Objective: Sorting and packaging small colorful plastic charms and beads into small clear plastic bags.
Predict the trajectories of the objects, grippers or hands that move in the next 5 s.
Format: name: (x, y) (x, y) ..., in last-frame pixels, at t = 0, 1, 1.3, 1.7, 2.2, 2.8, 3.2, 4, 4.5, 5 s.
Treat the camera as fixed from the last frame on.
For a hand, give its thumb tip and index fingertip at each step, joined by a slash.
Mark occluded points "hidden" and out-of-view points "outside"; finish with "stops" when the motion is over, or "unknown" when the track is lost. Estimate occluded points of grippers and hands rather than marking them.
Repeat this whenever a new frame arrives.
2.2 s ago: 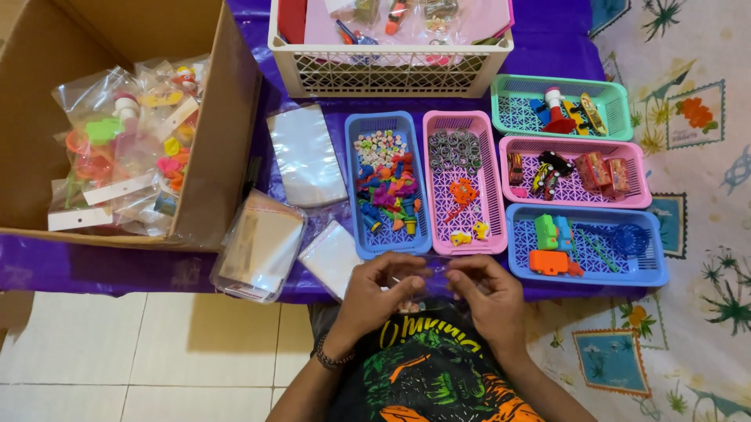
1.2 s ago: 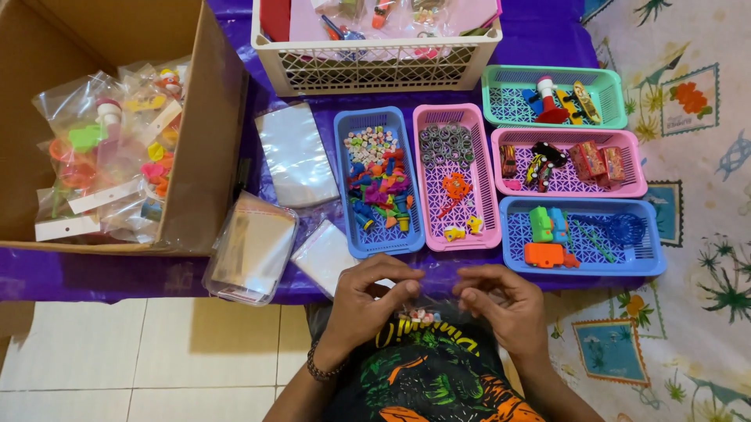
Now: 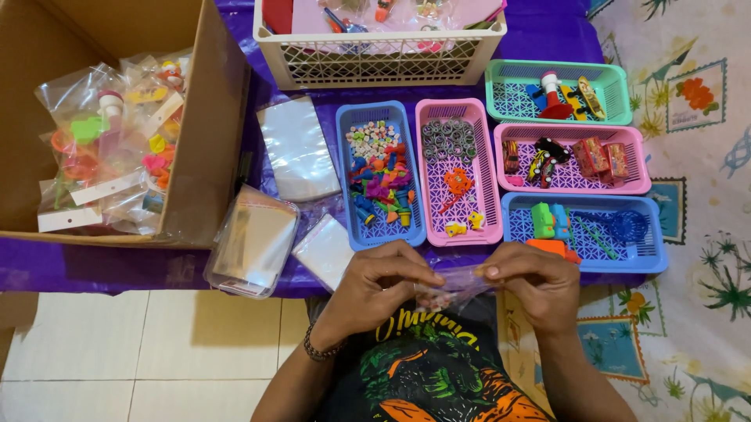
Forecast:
small clear bag of beads: (449, 290) (447, 283) (425, 293) (418, 308) (409, 278) (401, 269) (322, 248) (109, 219) hidden hidden
left hand: (428, 279)/(436, 276) (430, 280)/(429, 257) (426, 303)/(432, 277) (402, 301)/(397, 277) (391, 268)/(384, 241) (387, 273)/(383, 237) (303, 244)/(304, 235) (168, 233)/(140, 218) (191, 231)/(151, 210) (367, 284)/(367, 274)
right hand: (489, 274)/(488, 276) (481, 286)/(493, 232) (427, 305)/(427, 260) (448, 306)/(453, 271) (437, 261)/(428, 244) (426, 234)/(414, 237) (340, 248)/(332, 230) (120, 211)/(126, 196) (207, 230)/(176, 213) (403, 256)/(393, 250)

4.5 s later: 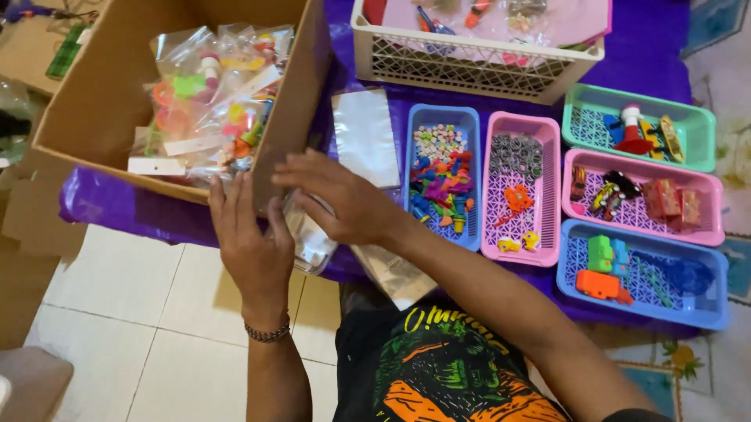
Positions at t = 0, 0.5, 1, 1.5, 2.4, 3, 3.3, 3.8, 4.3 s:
small clear self-seal bag: hidden hidden hidden hidden hidden (423, 277) (462, 273) (532, 288) (532, 283)
flat white pack of small plastic bags: (392, 270) (392, 270) (391, 257) (389, 257) (389, 255) (390, 251) (396, 258) stops
left hand: (276, 198)/(249, 172) (423, 281)/(425, 272) (324, 233)/(321, 219) (318, 227)/(318, 222) (331, 237)/(327, 224) (406, 283)/(412, 273) (473, 278)/(439, 224) (534, 286)/(532, 278) (525, 279)/(514, 242)
right hand: (295, 200)/(273, 179) (469, 261)/(461, 252) (399, 269)/(390, 263) (396, 274)/(387, 266) (397, 300)/(396, 295) (412, 286)/(420, 242) (495, 267)/(500, 262) (535, 283)/(545, 262) (565, 285)/(581, 273)

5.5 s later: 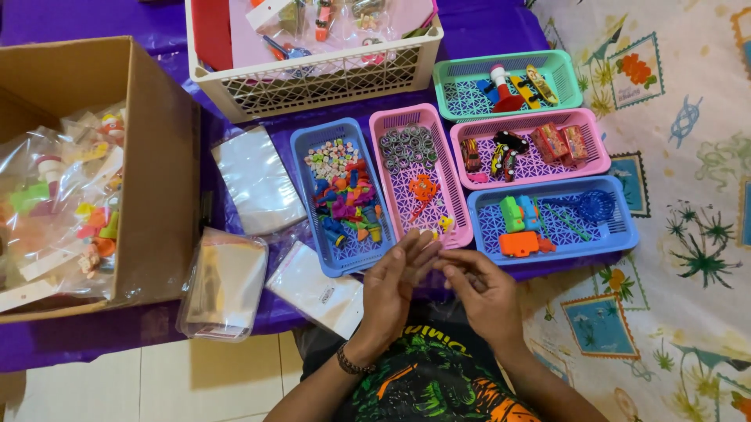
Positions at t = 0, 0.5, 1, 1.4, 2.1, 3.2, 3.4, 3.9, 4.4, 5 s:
small clear self-seal bag: (425, 265) (424, 267) (422, 264) (418, 278) (428, 279) (411, 274) (408, 274) (423, 272) (433, 282) (427, 281)
blue toy camera with orange lens: (529, 212) (529, 212) (529, 212) (529, 212) (531, 212) (421, 268) (415, 270) (416, 275) (421, 269) (421, 263)
left hand: (399, 252)/(418, 231) (405, 255)/(417, 228) (416, 280)/(400, 218) (398, 271)/(387, 219) (408, 270)/(400, 221) (400, 280)/(364, 221) (409, 282)/(362, 219) (426, 295)/(390, 230) (426, 284)/(421, 234) (425, 268)/(435, 244)
right hand: (447, 270)/(443, 253) (437, 272)/(429, 262) (433, 289)/(444, 251) (487, 255)/(485, 243) (531, 224)/(542, 221) (435, 277)/(448, 258) (430, 277)/(440, 256) (433, 277)/(440, 242) (436, 283)/(438, 265) (440, 272)/(451, 252)

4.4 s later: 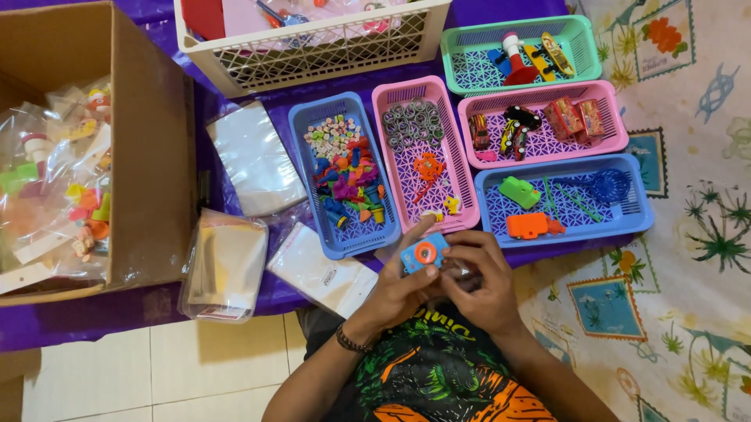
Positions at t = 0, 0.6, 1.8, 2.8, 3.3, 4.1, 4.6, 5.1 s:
small clear self-seal bag: (437, 267) (431, 266) (424, 261) (439, 251) (440, 244) (435, 260) (433, 275) (439, 284)
blue toy camera with orange lens: (425, 253) (425, 248) (423, 247) (428, 244) (439, 259) (435, 273) (430, 287) (437, 298)
left hand: (429, 269)/(425, 217) (429, 253)/(439, 228) (426, 252)/(442, 252) (404, 245)/(406, 216) (410, 243)/(409, 242) (411, 235)/(427, 224) (420, 241)/(439, 227) (432, 257)/(447, 257)
right hand: (440, 269)/(442, 251) (445, 257)/(457, 237) (433, 262)/(446, 232) (470, 226)/(472, 223) (471, 228)/(472, 206) (467, 222)/(459, 229) (461, 234)/(456, 242) (442, 243)/(449, 219)

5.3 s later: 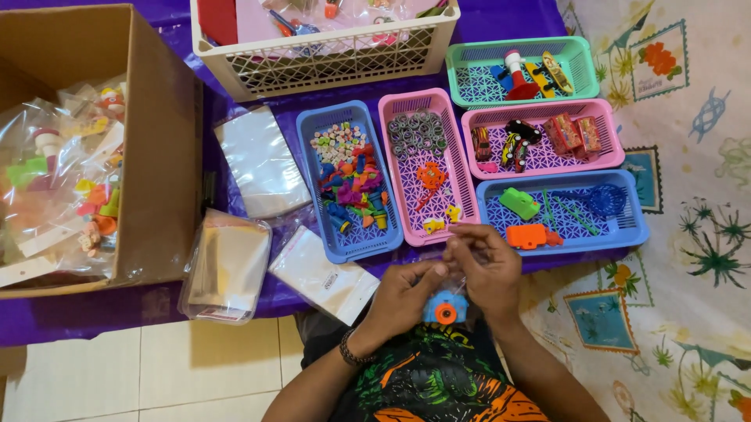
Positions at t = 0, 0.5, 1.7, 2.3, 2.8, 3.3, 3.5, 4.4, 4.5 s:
small clear self-seal bag: (446, 295) (440, 291) (372, 238) (416, 271) (425, 275) (431, 268) (433, 269) (440, 281) (441, 280)
blue toy camera with orange lens: (445, 308) (438, 304) (376, 247) (414, 282) (423, 285) (429, 278) (431, 279) (440, 294) (441, 293)
left hand: (444, 270)/(456, 275) (439, 265)/(449, 247) (343, 230)/(356, 214) (408, 246)/(424, 239) (404, 245)/(427, 236) (404, 246)/(417, 238) (404, 246)/(414, 238) (411, 258)/(416, 255) (412, 259)/(420, 257)
right hand: (450, 241)/(450, 231) (446, 248)/(445, 246) (444, 274)/(435, 271) (437, 263)/(437, 240) (462, 244)/(452, 243) (457, 249)/(453, 242) (461, 249)/(458, 243) (471, 248)/(472, 255) (473, 246)/(474, 257)

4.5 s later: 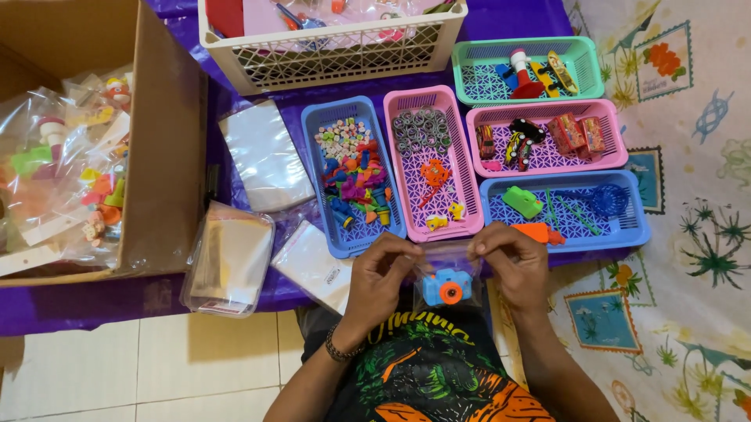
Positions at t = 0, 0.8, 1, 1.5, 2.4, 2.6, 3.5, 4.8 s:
small clear self-seal bag: (446, 275) (440, 268) (442, 271) (435, 274) (437, 283) (427, 275) (102, 141) hidden
blue toy camera with orange lens: (446, 288) (431, 276) (434, 277) (429, 278) (436, 290) (429, 281) (99, 144) hidden
left hand: (418, 254)/(426, 251) (418, 253)/(407, 234) (427, 260)/(416, 239) (429, 259)/(419, 240) (420, 259)/(421, 229) (397, 259)/(400, 226) (112, 204)/(34, 194) (216, 255)/(167, 234)
right hand: (478, 242)/(478, 253) (499, 252)/(496, 235) (458, 270)/(473, 208) (452, 262)/(467, 217) (446, 254)/(444, 249) (440, 242)/(437, 236) (105, 146)/(109, 130) (383, 263)/(374, 254)

